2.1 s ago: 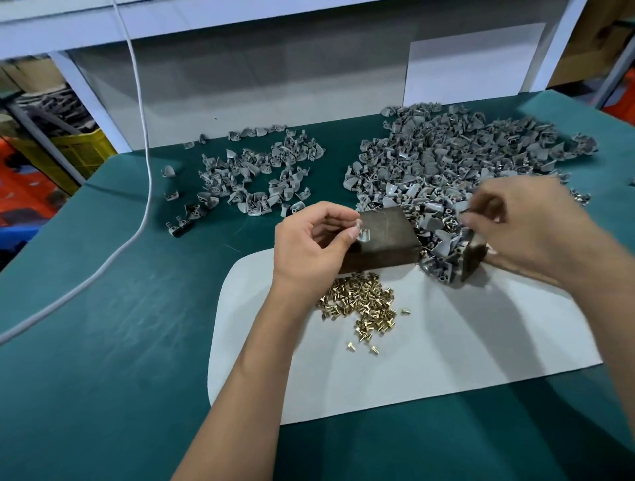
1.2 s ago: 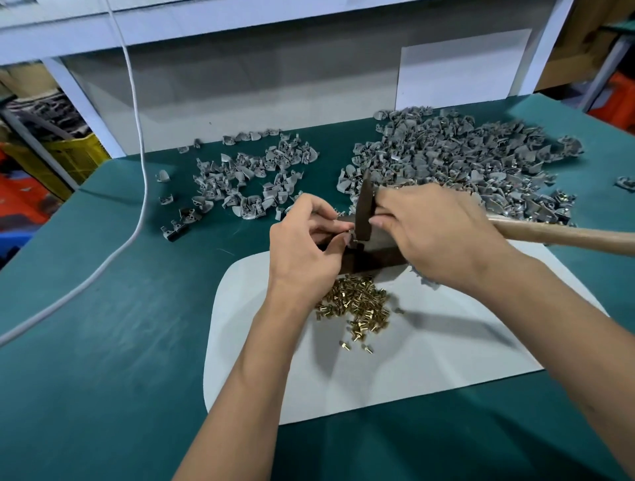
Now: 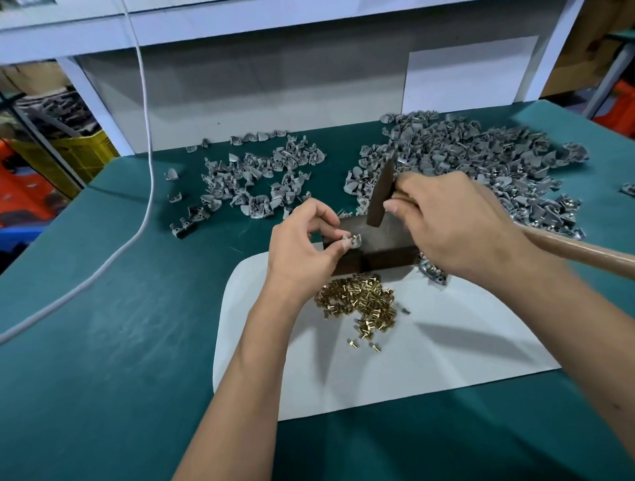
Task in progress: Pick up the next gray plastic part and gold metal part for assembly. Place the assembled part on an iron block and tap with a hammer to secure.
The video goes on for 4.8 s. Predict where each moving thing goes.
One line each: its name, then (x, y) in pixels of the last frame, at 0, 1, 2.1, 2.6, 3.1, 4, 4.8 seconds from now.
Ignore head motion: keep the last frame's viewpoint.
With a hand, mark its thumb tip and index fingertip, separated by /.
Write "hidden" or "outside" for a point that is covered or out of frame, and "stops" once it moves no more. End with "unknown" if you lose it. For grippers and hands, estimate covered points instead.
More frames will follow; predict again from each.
wooden-handled hammer: (381, 190) (376, 213) (478, 255) stops
small gray plastic part: (354, 241) (355, 242) (368, 229) hidden hidden hidden hidden
small gray plastic part: hidden hidden hidden hidden hidden (310, 214) (362, 228)
left hand: (349, 242)/(336, 227) (349, 249)/(335, 236) (355, 230)/(344, 221) (294, 239)/(300, 209) (292, 230)/(304, 200) (314, 224)/(308, 208) (366, 243)/(362, 218)
right hand: (385, 197)/(391, 202) (380, 211)/(390, 216) (373, 236)/(377, 228) (367, 248)/(366, 230) (320, 312)/(327, 303) (358, 253)/(353, 250) (375, 225)/(369, 218)

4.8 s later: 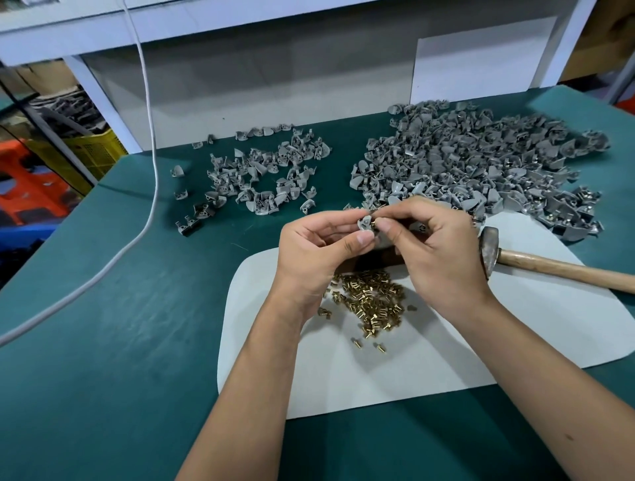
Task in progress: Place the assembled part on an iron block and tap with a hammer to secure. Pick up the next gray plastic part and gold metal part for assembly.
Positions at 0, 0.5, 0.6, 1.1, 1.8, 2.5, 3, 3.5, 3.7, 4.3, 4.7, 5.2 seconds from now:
wooden-handled hammer: (488, 251) (488, 251) (488, 251) (488, 251) (488, 257) (459, 167) (382, 195) (383, 204) (404, 161) (426, 194) (484, 256) (497, 246)
small gray plastic part: (366, 224) (366, 224) (366, 225) (373, 228) (376, 237) (376, 237) (376, 237) (374, 239) (377, 236) (374, 236) (372, 227) (382, 225)
left hand: (371, 240)/(367, 215) (372, 241)/(366, 216) (373, 243)/(365, 219) (380, 244)/(373, 222) (371, 242)/(369, 230) (366, 242)/(365, 240) (366, 243)/(367, 236) (366, 242)/(367, 235) (367, 242)/(369, 237) (366, 239)/(368, 239) (362, 228)/(365, 230) (374, 230)/(371, 219)
right hand: (380, 221)/(374, 214) (382, 224)/(377, 218) (383, 225)/(380, 221) (390, 230)/(385, 227) (486, 259)/(492, 240) (461, 180)/(469, 195) (388, 195)/(407, 220) (388, 206)/(407, 225) (397, 177)/(415, 199) (427, 203)/(445, 217) (497, 243)/(503, 243) (377, 237)/(373, 218)

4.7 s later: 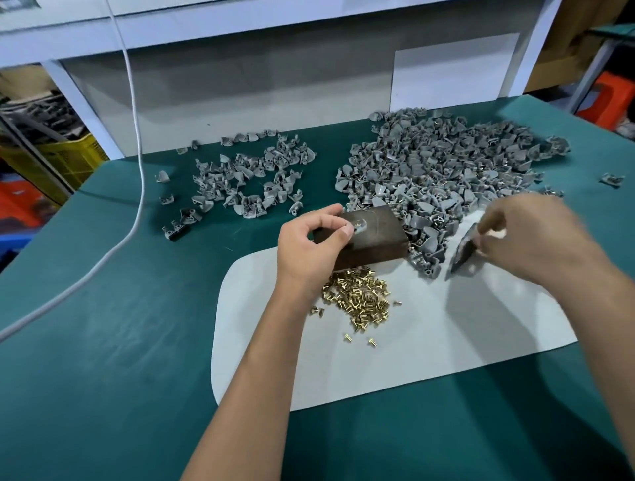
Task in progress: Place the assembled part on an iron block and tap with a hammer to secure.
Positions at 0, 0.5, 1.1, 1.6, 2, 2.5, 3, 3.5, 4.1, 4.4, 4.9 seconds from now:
wooden-handled hammer: (462, 251) (473, 239) (473, 239) (473, 239) (473, 239) (473, 239) (465, 216) (457, 194) (382, 204) (382, 207) (414, 179)
left hand: (349, 228)/(352, 229) (360, 229)/(357, 219) (354, 224)/(357, 226) (351, 220)/(357, 227) (354, 220)/(359, 223) (361, 231)/(364, 209) (365, 237)/(364, 228) (358, 240)/(359, 232) (354, 240)/(358, 225) (354, 237)/(351, 212) (361, 240)/(354, 219)
right hand: (474, 239)/(479, 238) (364, 235)/(360, 217) (357, 235)/(359, 219) (361, 232)/(362, 219) (361, 231)/(362, 219) (375, 205)/(378, 208) (414, 214)/(413, 224) (473, 200)/(483, 222) (385, 205)/(394, 217) (384, 210)/(395, 221) (415, 188)/(420, 200)

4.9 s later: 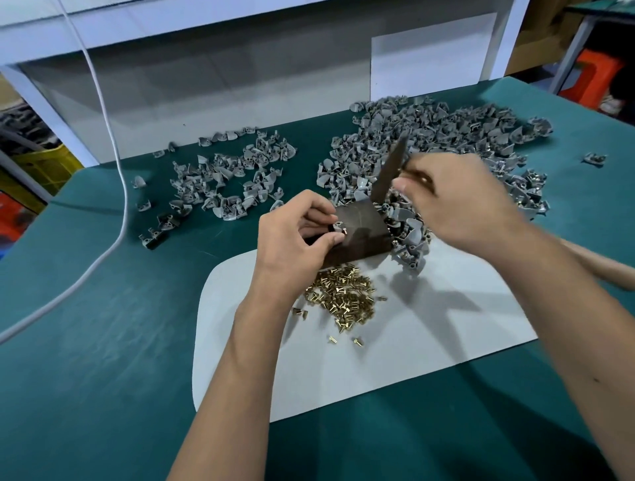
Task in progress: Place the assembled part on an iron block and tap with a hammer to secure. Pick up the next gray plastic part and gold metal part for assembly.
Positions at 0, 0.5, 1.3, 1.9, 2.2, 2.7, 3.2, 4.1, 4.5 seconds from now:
wooden-handled hammer: (389, 172) (463, 239) stops
small gray plastic part: (338, 227) (333, 230) (319, 222) (331, 217) (333, 218) (335, 224) (332, 220) (339, 214) (341, 218)
left hand: (342, 237)/(332, 216) (336, 234)/(334, 219) (322, 229)/(323, 210) (338, 233)/(327, 205) (337, 236)/(332, 206) (341, 239)/(332, 212) (338, 237)/(328, 211) (347, 231)/(338, 210) (345, 234)/(338, 216)
right hand: (393, 181)/(399, 192) (472, 235)/(481, 233) (344, 218)/(336, 218) (349, 221)/(342, 211) (346, 220)/(350, 200) (348, 224)/(351, 211) (349, 224)/(341, 212) (353, 212)/(351, 211) (354, 214)/(350, 212)

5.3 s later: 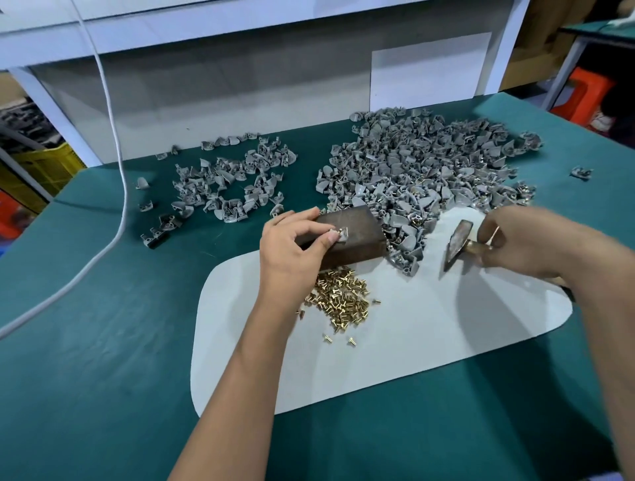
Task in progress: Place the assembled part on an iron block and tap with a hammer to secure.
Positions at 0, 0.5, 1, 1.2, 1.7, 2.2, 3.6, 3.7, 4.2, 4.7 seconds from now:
wooden-handled hammer: (457, 245) (382, 192) (352, 190) (349, 198) (356, 165) (346, 198) (441, 227) (446, 239) (440, 245) (435, 251)
small gray plastic part: (341, 235) (342, 233) (342, 232) (340, 234) (341, 231) (338, 235) (336, 230) (336, 230) (353, 232) (450, 205)
left hand: (333, 232)/(335, 224) (335, 238)/(335, 233) (331, 237)/(336, 232) (330, 237)/(336, 232) (332, 236)/(335, 231) (331, 237)/(336, 230) (328, 233)/(333, 235) (327, 231)/(332, 234) (338, 229)/(345, 231) (441, 199)/(443, 201)
right hand: (472, 257)/(490, 255) (388, 198)/(389, 214) (360, 189)/(375, 202) (355, 202)/(369, 215) (360, 172)/(372, 186) (351, 202)/(366, 217) (451, 241)/(472, 246) (460, 250)/(476, 255) (359, 235)/(355, 222) (456, 219)/(450, 206)

